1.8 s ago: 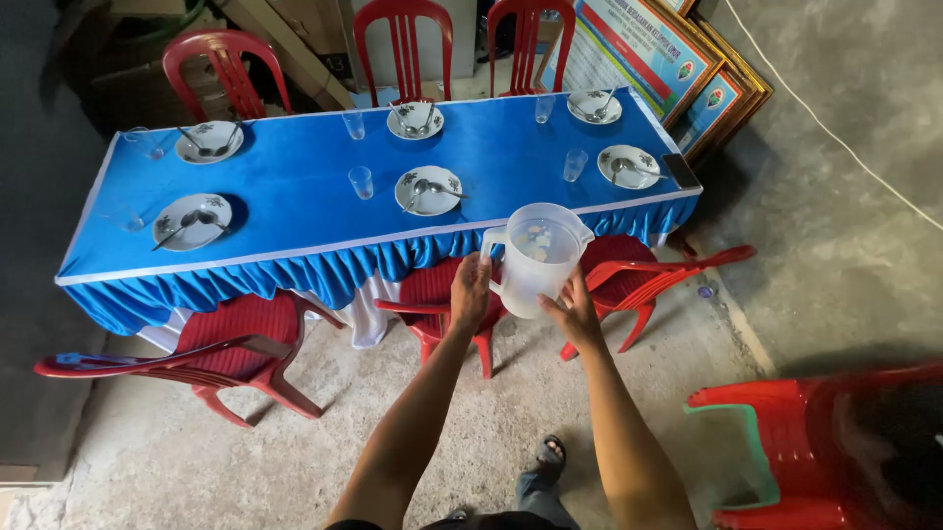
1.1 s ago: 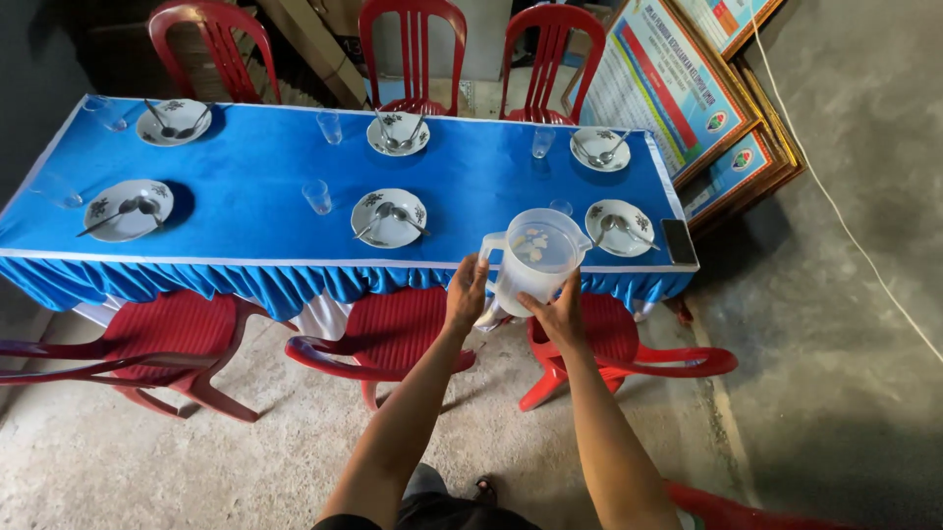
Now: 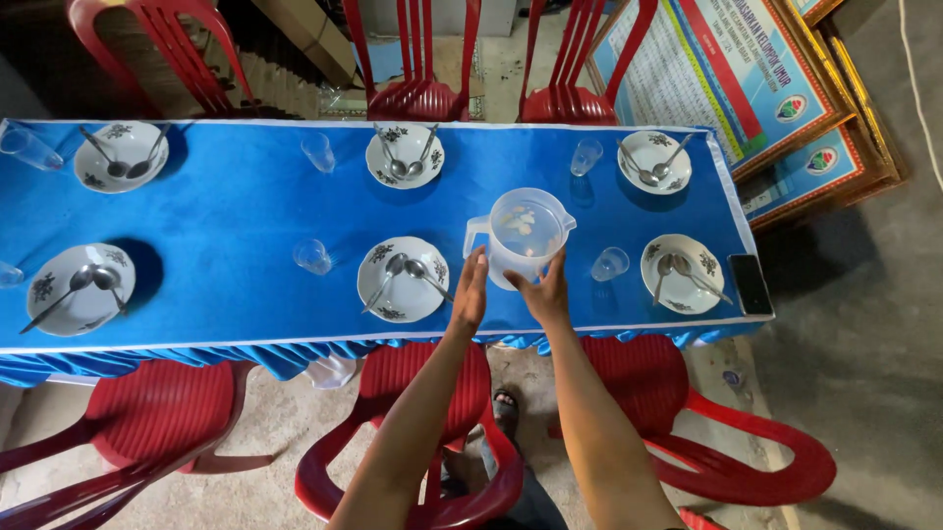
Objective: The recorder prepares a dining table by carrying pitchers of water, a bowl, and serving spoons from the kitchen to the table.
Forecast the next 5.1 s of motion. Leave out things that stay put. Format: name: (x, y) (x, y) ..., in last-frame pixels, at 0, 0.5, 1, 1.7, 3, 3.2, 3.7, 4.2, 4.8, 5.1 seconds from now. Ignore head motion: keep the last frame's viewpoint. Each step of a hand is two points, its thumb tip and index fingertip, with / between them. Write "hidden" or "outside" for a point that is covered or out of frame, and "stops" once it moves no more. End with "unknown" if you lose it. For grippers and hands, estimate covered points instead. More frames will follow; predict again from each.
clear plastic pitcher without lid: (523, 238) (519, 206) (506, 177) stops
left hand: (480, 259)/(483, 246) (506, 223)/(481, 220) (489, 197)/(470, 193) (488, 195)/(465, 199) (480, 202)/(466, 208) (468, 223)/(465, 226) (454, 267)/(457, 262) (458, 301)/(462, 287) (491, 322)/(491, 306) (503, 329)/(498, 309)
right hand: (504, 272)/(557, 233) (500, 249)/(536, 215) (488, 220)/(520, 188) (486, 220)/(524, 189) (498, 231)/(530, 204) (517, 251)/(525, 236) (569, 267)/(554, 269) (593, 302)/(569, 298) (658, 323)/(623, 312) (680, 318)/(639, 309)

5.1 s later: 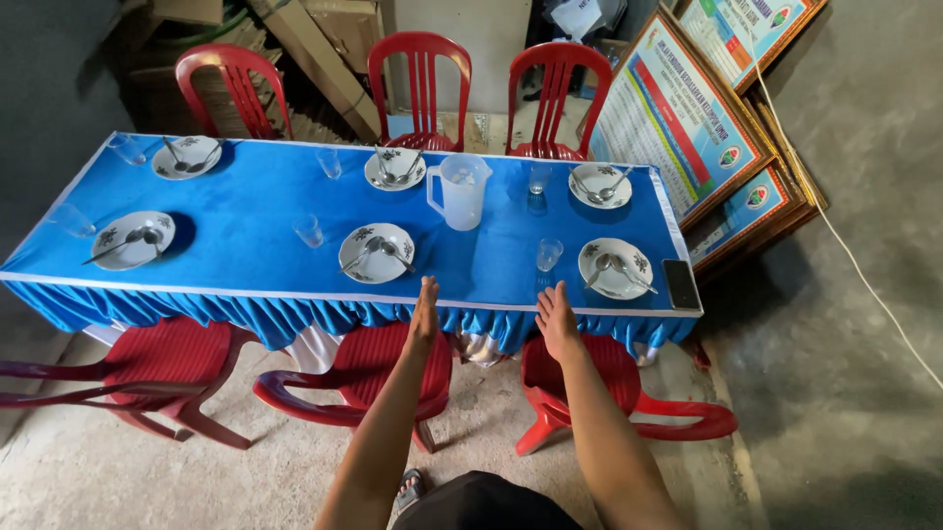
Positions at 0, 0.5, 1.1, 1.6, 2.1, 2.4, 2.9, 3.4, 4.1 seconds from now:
left hand: (423, 280)/(430, 278) (391, 316)/(394, 300) (235, 427)/(245, 405) outside outside outside outside unknown
right hand: (565, 282)/(546, 287) (512, 272)/(494, 279) (357, 306)/(346, 318) (169, 447)/(175, 457) outside outside outside outside unknown

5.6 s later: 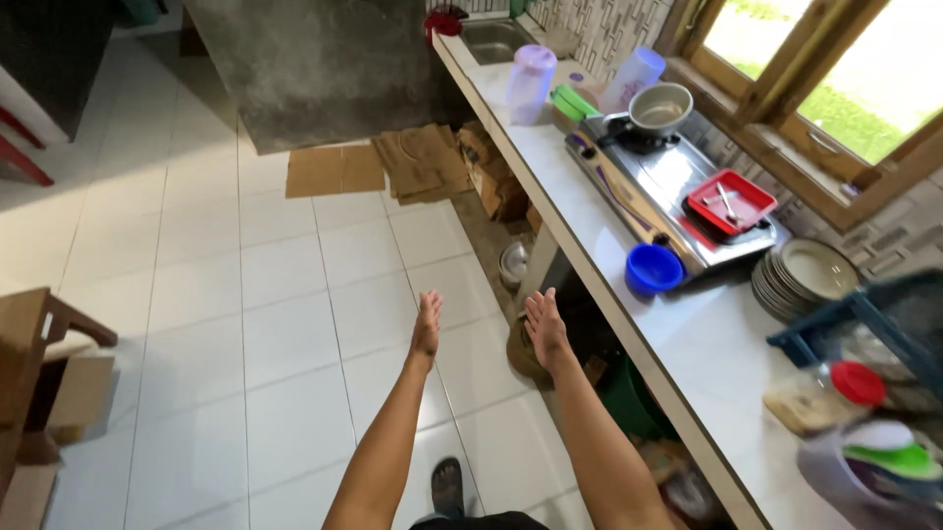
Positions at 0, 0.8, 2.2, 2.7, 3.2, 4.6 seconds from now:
plastic pitcher with purple lid: (529, 84) (529, 84) (529, 84) (513, 83) (521, 96) (554, 273)
left hand: (422, 294)/(434, 289) (428, 156)/(437, 161) (483, 62)/(486, 69) (490, 77)/(494, 86) (486, 55)/(485, 73) (569, 175)/(583, 192)
right hand: (550, 290)/(535, 290) (531, 155)/(521, 165) (505, 60)/(515, 40) (494, 51)/(504, 33) (498, 68)/(535, 67) (524, 197)/(557, 230)

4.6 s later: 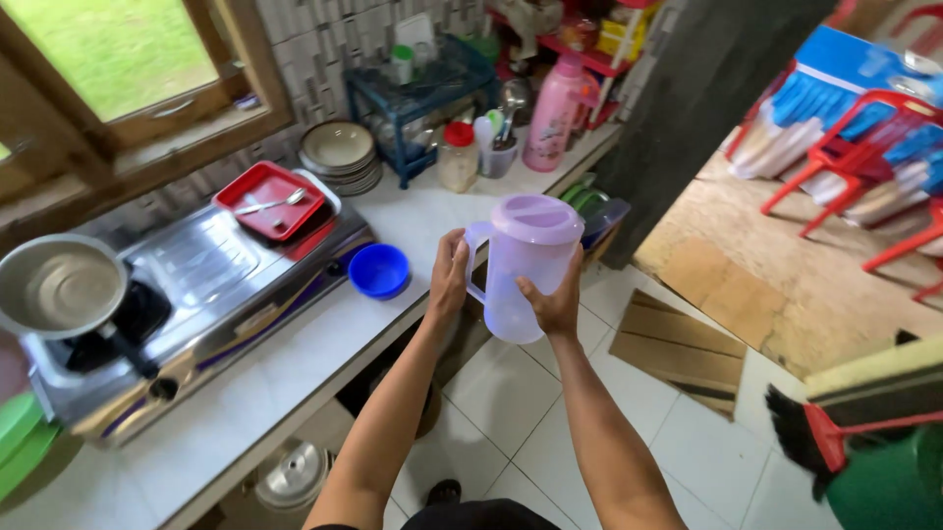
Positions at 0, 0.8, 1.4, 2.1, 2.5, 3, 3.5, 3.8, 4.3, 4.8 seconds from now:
plastic pitcher with purple lid: (528, 266) (710, 324) (865, 318) (893, 227) (896, 159) (925, 115) (926, 87) (909, 66) (883, 25) outside
left hand: (462, 243)/(465, 233) (691, 310)/(700, 285) (837, 280)/(836, 264) (858, 200)/(853, 200) (852, 145)/(850, 150) (860, 103)/(851, 104) (864, 78)/(856, 82) (857, 57)/(851, 60) (836, 22)/(831, 27) outside
right hand: (519, 280)/(573, 233) (688, 342)/(767, 347) (892, 354)/(938, 333) (895, 228)/outside (875, 168)/(940, 166) (907, 122)/outside (917, 92)/outside (904, 69)/outside (880, 26)/(909, 18) outside

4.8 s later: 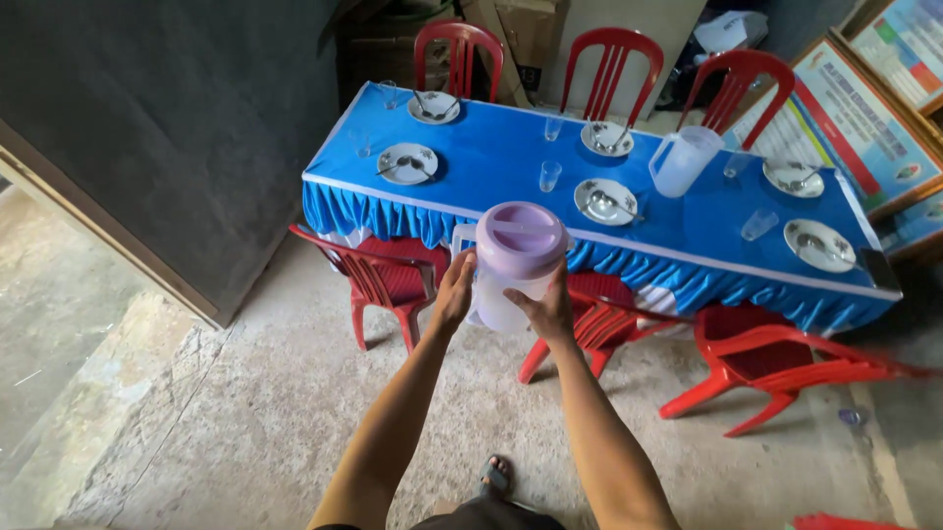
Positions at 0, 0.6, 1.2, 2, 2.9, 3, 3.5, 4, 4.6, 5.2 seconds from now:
plastic pitcher with purple lid: (516, 265) (503, 163) (489, 132) (489, 138) (493, 116) (494, 114) (494, 111) (494, 109) (491, 120) (491, 120)
left hand: (471, 257)/(481, 250) (473, 157)/(483, 159) (475, 123)/(476, 130) (475, 133)/(473, 137) (479, 107)/(476, 112) (480, 104)/(475, 110) (482, 102)/(478, 111) (482, 100)/(475, 111) (470, 113)/(466, 127) (456, 136)/(467, 151)
right hand: (504, 291)/(551, 240) (495, 182)/(532, 143) (501, 135)/(510, 134) (499, 139)/(509, 138) (505, 118)/(513, 124) (506, 115)/(514, 121) (506, 108)/(515, 113) (504, 106)/(514, 109) (522, 118)/(524, 138) (553, 169)/(546, 181)

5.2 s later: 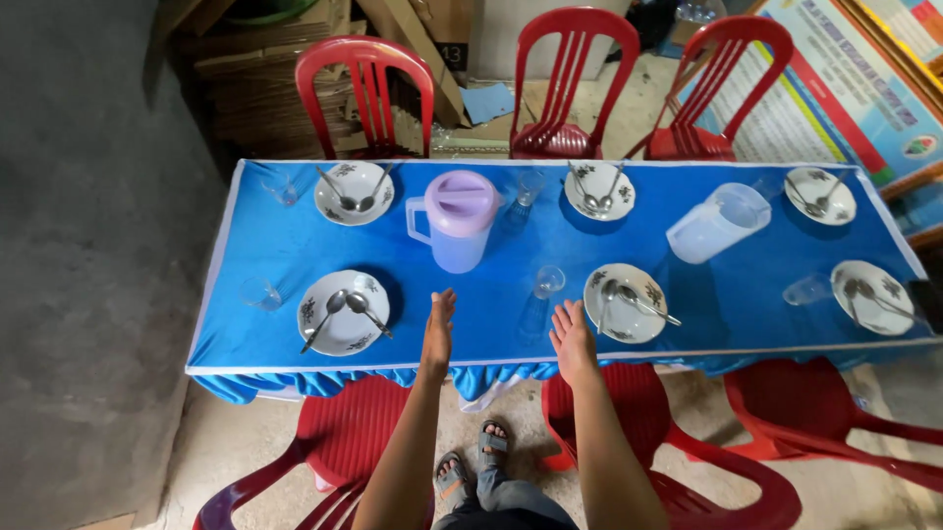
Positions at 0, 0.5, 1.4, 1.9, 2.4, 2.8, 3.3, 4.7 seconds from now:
left hand: (433, 296)/(447, 289) (481, 322)/(491, 311) (556, 362)/(550, 337) (549, 402)/(542, 372) (521, 525)/(513, 472) outside outside unknown
right hand: (583, 304)/(566, 301) (610, 316)/(589, 308) (678, 344)/(642, 330) (674, 362)/(639, 342) (651, 427)/(614, 400) outside/(642, 495) outside outside

